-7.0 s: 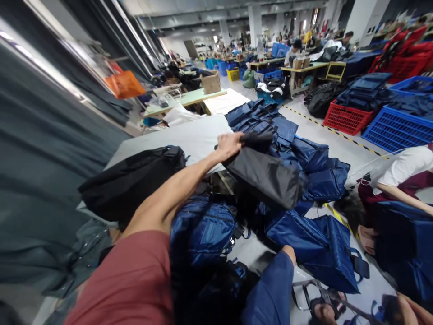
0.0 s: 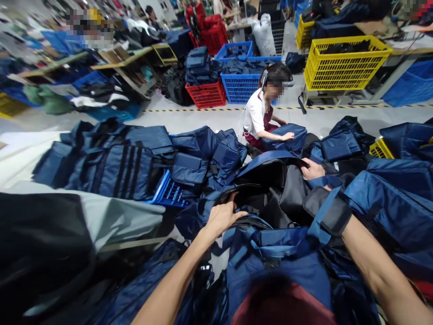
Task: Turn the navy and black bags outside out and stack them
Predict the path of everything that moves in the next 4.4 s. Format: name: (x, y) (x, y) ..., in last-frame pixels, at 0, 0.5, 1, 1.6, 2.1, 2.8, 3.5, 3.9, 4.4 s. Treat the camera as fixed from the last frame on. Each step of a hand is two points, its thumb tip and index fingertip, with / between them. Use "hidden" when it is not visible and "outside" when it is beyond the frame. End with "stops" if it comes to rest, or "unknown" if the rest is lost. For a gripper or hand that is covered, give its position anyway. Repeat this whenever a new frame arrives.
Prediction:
navy bag with black reverse side: (277, 212) (275, 217) (274, 207) (281, 213) (278, 212) (266, 216) (262, 216) (273, 218) (271, 217)
left hand: (245, 211)/(237, 197) (253, 212)/(252, 204) (265, 211)/(261, 205) (267, 243)/(266, 225) (283, 252)/(277, 236) (263, 217)/(257, 212) (289, 272)/(285, 277) (249, 218)/(251, 226) (250, 211)/(252, 213)

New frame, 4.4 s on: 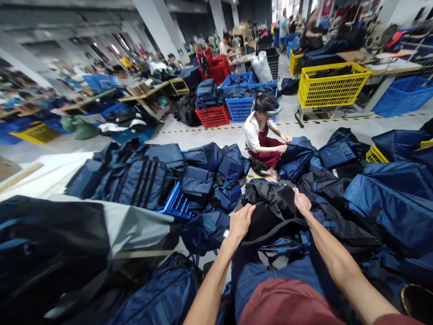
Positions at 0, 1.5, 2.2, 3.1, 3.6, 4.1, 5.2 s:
navy bag with black reverse side: (272, 217) (272, 214) (276, 220) (274, 240) (277, 218) (282, 226) (284, 224)
left hand: (252, 207)/(254, 210) (259, 237)/(260, 239) (272, 251)/(271, 258) (261, 223)/(262, 216) (262, 211)/(261, 212) (259, 205)/(257, 202) (263, 216)/(259, 219)

